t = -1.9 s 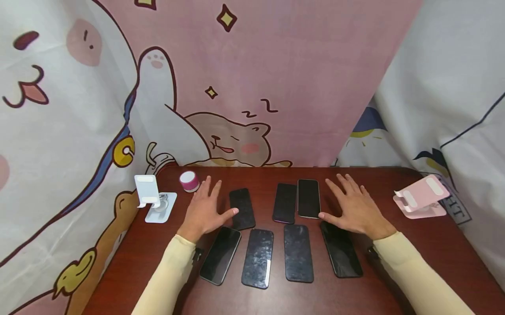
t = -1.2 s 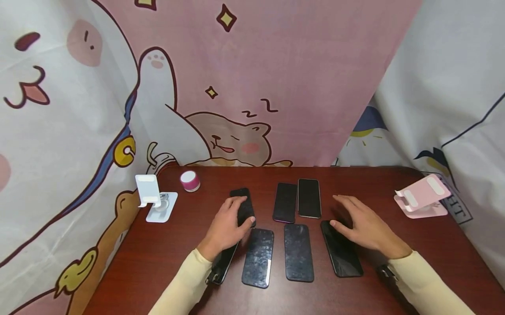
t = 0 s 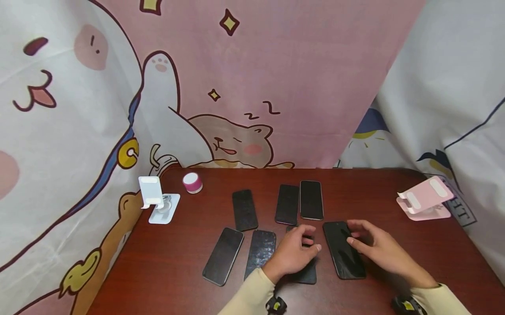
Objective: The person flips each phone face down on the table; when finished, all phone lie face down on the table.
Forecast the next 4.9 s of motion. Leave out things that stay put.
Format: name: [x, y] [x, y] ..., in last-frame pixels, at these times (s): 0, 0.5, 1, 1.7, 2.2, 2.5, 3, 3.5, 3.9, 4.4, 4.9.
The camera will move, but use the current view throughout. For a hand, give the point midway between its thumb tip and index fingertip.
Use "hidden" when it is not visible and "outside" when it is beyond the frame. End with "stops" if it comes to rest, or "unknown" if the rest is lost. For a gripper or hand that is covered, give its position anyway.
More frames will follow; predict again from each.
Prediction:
left hand: [324, 238] [340, 243] [342, 243] [342, 242] [346, 245] [341, 241] [338, 240] [336, 238] [337, 241] [342, 245] [341, 245]
right hand: [353, 230] [356, 235] [354, 237] [345, 237] [350, 235] [353, 231] [353, 230] [355, 229] [358, 236] [356, 240] [357, 242]

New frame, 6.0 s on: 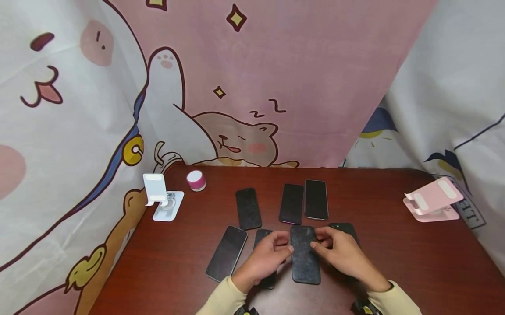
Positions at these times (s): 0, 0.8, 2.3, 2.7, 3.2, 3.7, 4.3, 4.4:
dark gray smartphone: [305, 255] [305, 255] [321, 257] [319, 254] [312, 250] stops
left hand: [297, 242] [298, 239] [321, 250] [313, 245] [312, 247] [307, 247] stops

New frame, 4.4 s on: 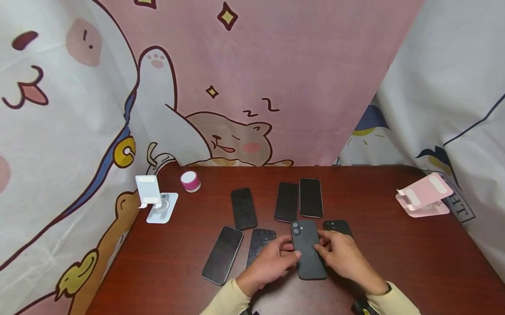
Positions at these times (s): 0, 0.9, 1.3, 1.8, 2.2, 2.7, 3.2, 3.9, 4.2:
dark gray smartphone: [259, 249] [259, 249] [259, 249] [259, 249] [260, 257] [263, 257] [266, 257] [275, 255] [277, 256]
left hand: [303, 246] [300, 248] [283, 247] [262, 243] [260, 244] [259, 243] [257, 240] [277, 247] [279, 250]
right hand: [322, 240] [321, 243] [315, 236] [289, 238] [278, 243] [277, 246] [275, 248] [276, 243] [281, 244]

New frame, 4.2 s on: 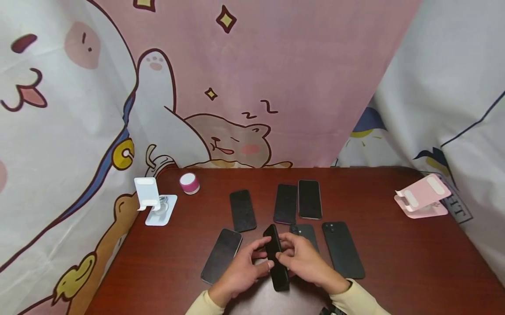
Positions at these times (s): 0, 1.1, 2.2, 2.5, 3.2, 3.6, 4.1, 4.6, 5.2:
left hand: [278, 251] [267, 246] [264, 245] [265, 244] [266, 248] [254, 244] [225, 240] [222, 242] [222, 245]
right hand: [280, 246] [281, 239] [281, 241] [281, 242] [283, 243] [276, 241] [253, 249] [240, 253] [239, 252]

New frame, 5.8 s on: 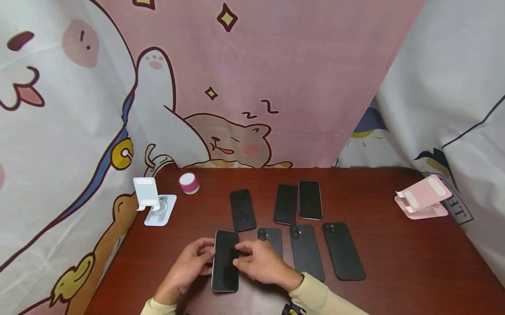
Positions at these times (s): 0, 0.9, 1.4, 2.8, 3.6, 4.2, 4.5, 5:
light blue smartphone: [225, 262] [238, 260] [246, 258] [241, 259] [235, 265] [236, 256] stops
left hand: [222, 247] [242, 247] [247, 250] [236, 246] [235, 247] [233, 241] [234, 230] [234, 206]
right hand: [238, 256] [242, 245] [249, 247] [256, 246] [250, 254] [251, 247] [256, 233] [254, 209]

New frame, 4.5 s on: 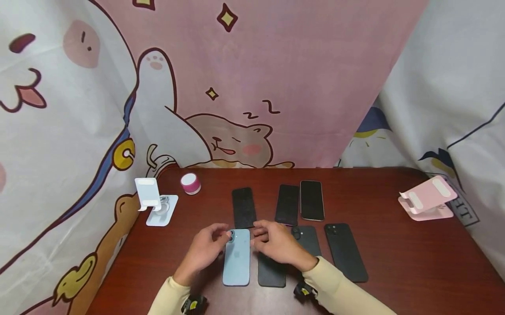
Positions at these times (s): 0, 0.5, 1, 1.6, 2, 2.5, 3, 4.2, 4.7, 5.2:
black smartphone: [244, 207] [244, 207] [243, 208] [242, 207] [243, 204] [247, 204] [255, 205] [252, 201] [252, 204] [252, 206]
left hand: [235, 231] [235, 207] [236, 201] [238, 196] [237, 192] [247, 192] [258, 199] [248, 199] stops
right hand: [257, 234] [255, 210] [254, 198] [252, 197] [252, 197] [254, 195] [261, 196] [263, 194] [267, 198] [266, 199]

